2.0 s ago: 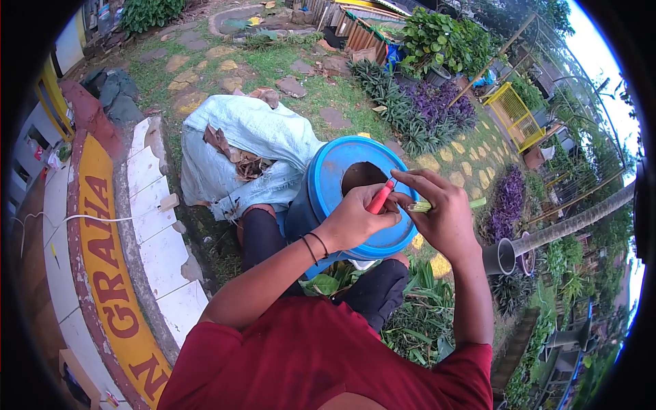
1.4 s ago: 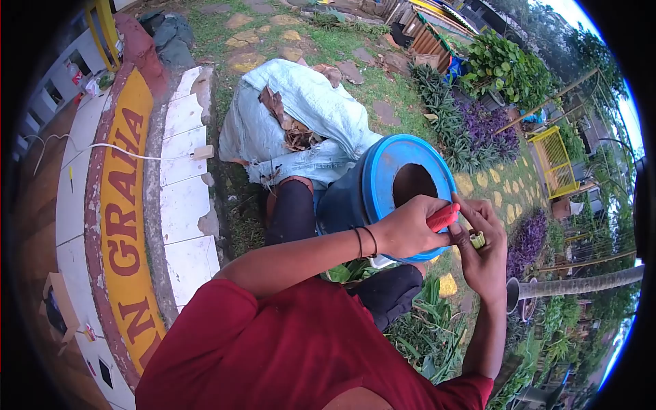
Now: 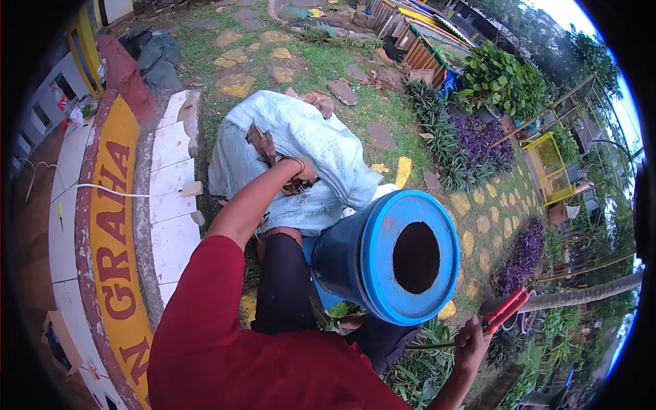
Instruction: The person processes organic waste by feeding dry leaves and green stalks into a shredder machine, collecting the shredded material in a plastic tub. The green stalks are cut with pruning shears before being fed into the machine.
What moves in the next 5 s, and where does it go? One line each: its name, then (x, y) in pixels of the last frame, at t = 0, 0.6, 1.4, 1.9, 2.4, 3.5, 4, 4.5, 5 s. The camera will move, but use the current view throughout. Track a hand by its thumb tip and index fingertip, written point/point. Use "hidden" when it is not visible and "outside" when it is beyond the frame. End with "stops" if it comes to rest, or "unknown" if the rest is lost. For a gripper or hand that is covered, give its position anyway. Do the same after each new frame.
red-handled pruning shears: (494, 320) (504, 307) (502, 299) (508, 293) (511, 296) (490, 382) (492, 394) (467, 372) (368, 353)
green plant stalk: (451, 345) (454, 328) (452, 322) (461, 317) (468, 315) (445, 379) (446, 387) (431, 379) (359, 356)
light blue woven sack of dry leaves: (290, 164) (307, 146) (303, 161) (307, 161) (300, 158) (292, 159) stops
large brown dry leaf: hidden hidden hidden hidden hidden (455, 278) (417, 280) (419, 275) (422, 269)
left hand: (319, 175)/(306, 174) (336, 82)/(345, 82) (290, 178)/(304, 151) (341, 143)/(335, 132) (335, 151)/(335, 143) (463, 263)/(469, 253) (427, 283)/(425, 264) (445, 350)/(456, 319) (381, 353)/(386, 340)
right hand: (475, 318)/(481, 318) (490, 303)/(487, 312) (488, 296)/(486, 308) (497, 291)/(491, 299) (502, 292)/(494, 302) (487, 373)/(480, 379) (491, 383)/(479, 391) (454, 362)/(449, 374) (348, 358)/(351, 350)

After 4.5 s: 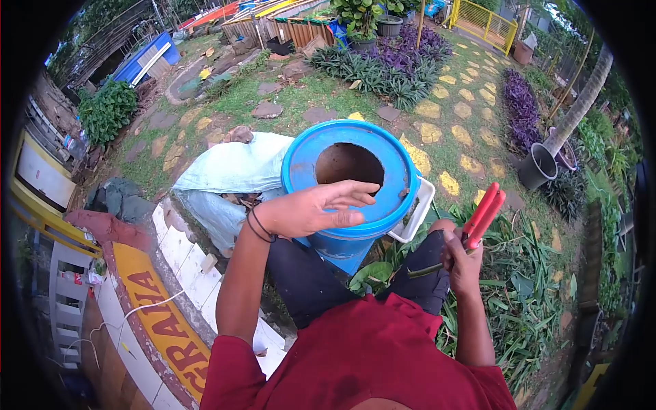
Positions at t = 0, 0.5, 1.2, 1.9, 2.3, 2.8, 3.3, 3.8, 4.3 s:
red-handled pruning shears: (474, 234) (339, 276) (292, 277) (298, 287) stops
green plant stalk: (436, 268) (361, 289) (410, 261) (434, 295) (434, 295) (436, 299) stops
left hand: (362, 220)/(376, 187) (353, 269)/(353, 255) (306, 277)/(302, 275) (312, 287)/(309, 294) stops
right hand: (446, 233)/(455, 249) (350, 296)/(350, 287) (369, 278)/(377, 277) (414, 275)/(420, 294) stops

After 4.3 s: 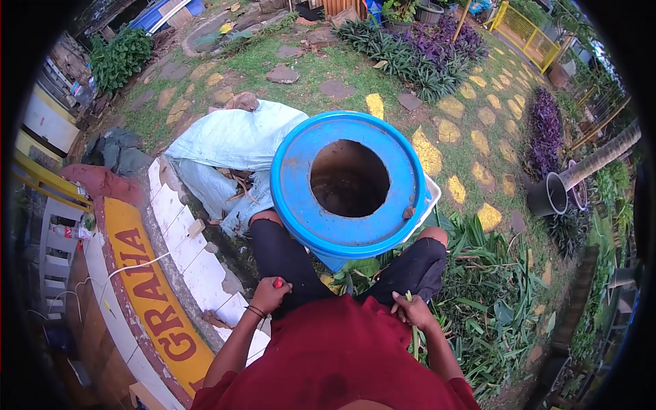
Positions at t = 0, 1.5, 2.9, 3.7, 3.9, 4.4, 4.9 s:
red-handled pruning shears: (279, 284) (279, 284) (290, 287) (282, 285) (282, 285) (265, 293) (280, 286)
green plant stalk: (414, 326) hidden (417, 302) (458, 194) (433, 194) (406, 198) (410, 189)
left hand: (291, 286)/(287, 293) (290, 286)/(287, 293) (300, 286)/(296, 292) (290, 285)/(287, 291) (293, 286)/(288, 291) (272, 291)/(268, 295) (291, 285)/(282, 291)

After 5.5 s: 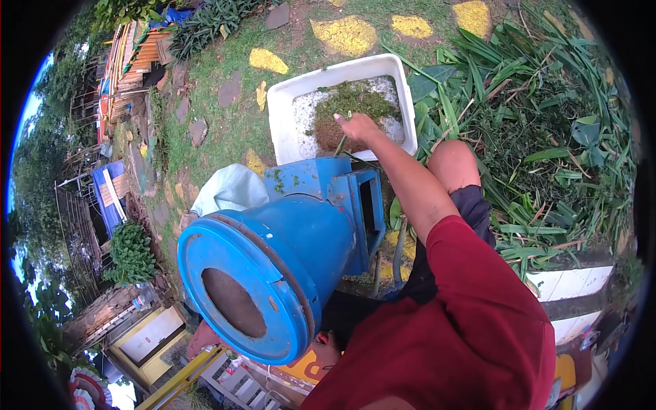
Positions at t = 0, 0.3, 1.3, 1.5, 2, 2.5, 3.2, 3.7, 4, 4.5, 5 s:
red-handled pruning shears: (322, 338) (322, 338) (323, 339) (323, 339) (323, 340) (323, 339) (325, 337) (324, 341) (314, 349) (278, 369) (309, 314)
green plant stalk: (343, 137) (334, 110) (333, 120) (337, 139) (330, 137) (355, 84) (343, 115) (345, 163) (360, 169) (367, 245) (334, 353)
left hand: (330, 331)/(330, 340) (330, 331)/(330, 340) (331, 331)/(331, 340) (330, 331)/(331, 340) (331, 331)/(331, 341) (331, 331)/(331, 340) (331, 329)/(331, 339) (328, 336)/(329, 343) (314, 343)/(319, 346) (267, 360)/(272, 357) (288, 305)/(292, 304)
right hand: (336, 116)/(351, 125) (337, 109)/(341, 115) (337, 129)/(341, 134) (338, 136)/(340, 141) (336, 111)/(336, 125) (358, 90)/(352, 100) (347, 116)/(348, 123) (337, 156)/(342, 163) (345, 165)/(353, 171) (361, 245)/(370, 238) outside/(377, 370)

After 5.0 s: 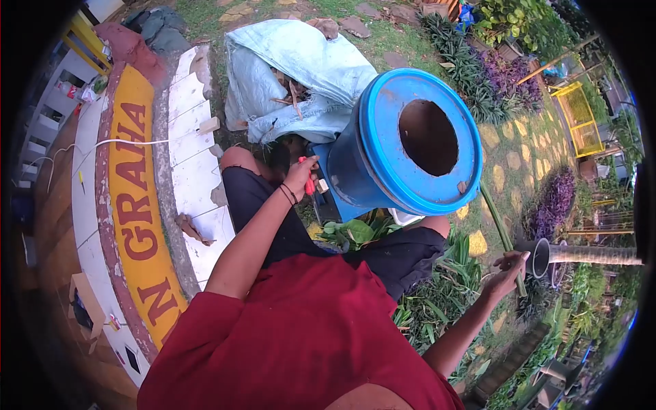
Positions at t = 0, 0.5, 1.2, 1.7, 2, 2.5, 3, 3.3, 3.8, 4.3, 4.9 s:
red-handled pruning shears: (310, 184) (319, 210) (321, 212) (321, 202) (318, 204) (316, 206) (295, 130) (329, 87) (363, 84) (370, 90) (371, 90)
green plant stalk: (504, 238) (508, 235) (507, 230) (508, 231) (509, 237) (515, 237) (527, 249) (538, 221) (521, 222) (517, 208) (502, 195)
left hand: (317, 158)/(317, 163) (325, 188)/(326, 190) (331, 200)/(330, 199) (332, 199)/(329, 200) (330, 196)/(327, 196) (327, 193)/(326, 193) (310, 92)/(322, 95) (367, 74)/(362, 79) (388, 88)/(376, 79) stops
right hand: (529, 254)/(508, 255) (536, 268)/(519, 262) (535, 259)/(517, 257) (538, 259)/(516, 259) (537, 264)/(514, 262) (541, 260)/(518, 263) (550, 244)/(528, 261) (548, 208)/(537, 226) (533, 195)/(525, 222) (514, 191)/(509, 214) (498, 183)/(497, 189)

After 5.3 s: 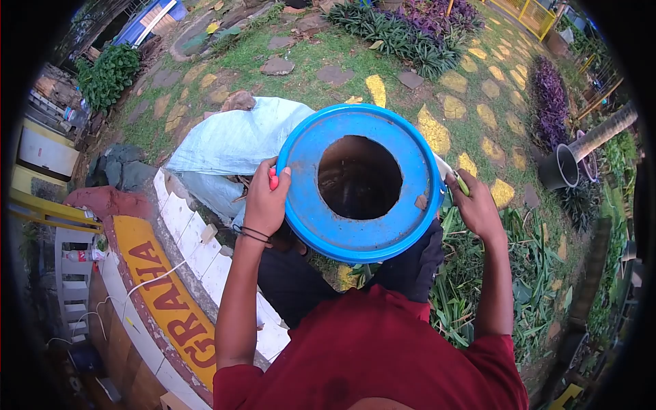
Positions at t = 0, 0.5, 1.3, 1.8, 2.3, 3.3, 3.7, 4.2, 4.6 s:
red-handled pruning shears: (273, 180) (272, 180) (275, 181) (221, 216) hidden hidden hidden hidden (217, 326)
green plant stalk: (461, 183) (441, 180) (440, 174) (418, 148) (396, 150) (378, 157) (379, 159) (360, 161) (398, 142)
round blue lid with a hole: (359, 180) (359, 180) (358, 180) (319, 173) (242, 256) (259, 261) (256, 260) (237, 251) (213, 242)
brown fibrous plant scrap: hidden hidden hidden hidden hidden hidden hidden (324, 189) (361, 149)
left hand: (287, 170)/(280, 163) (288, 169)/(283, 163) (286, 172)/(274, 171) (229, 179)/(239, 170) (190, 285)/(200, 276) (210, 295)/(218, 288) (206, 294)/(215, 286) (191, 288)/(200, 278) (171, 289)/(180, 274)
right hand: (449, 178)/(454, 180) (433, 176)/(446, 188) (426, 172)/(438, 175) (400, 150)/(425, 163) (355, 182)/(358, 176) (345, 187)/(353, 186) (348, 193)/(354, 191) (313, 198)/(326, 185) (340, 150)/(366, 154)

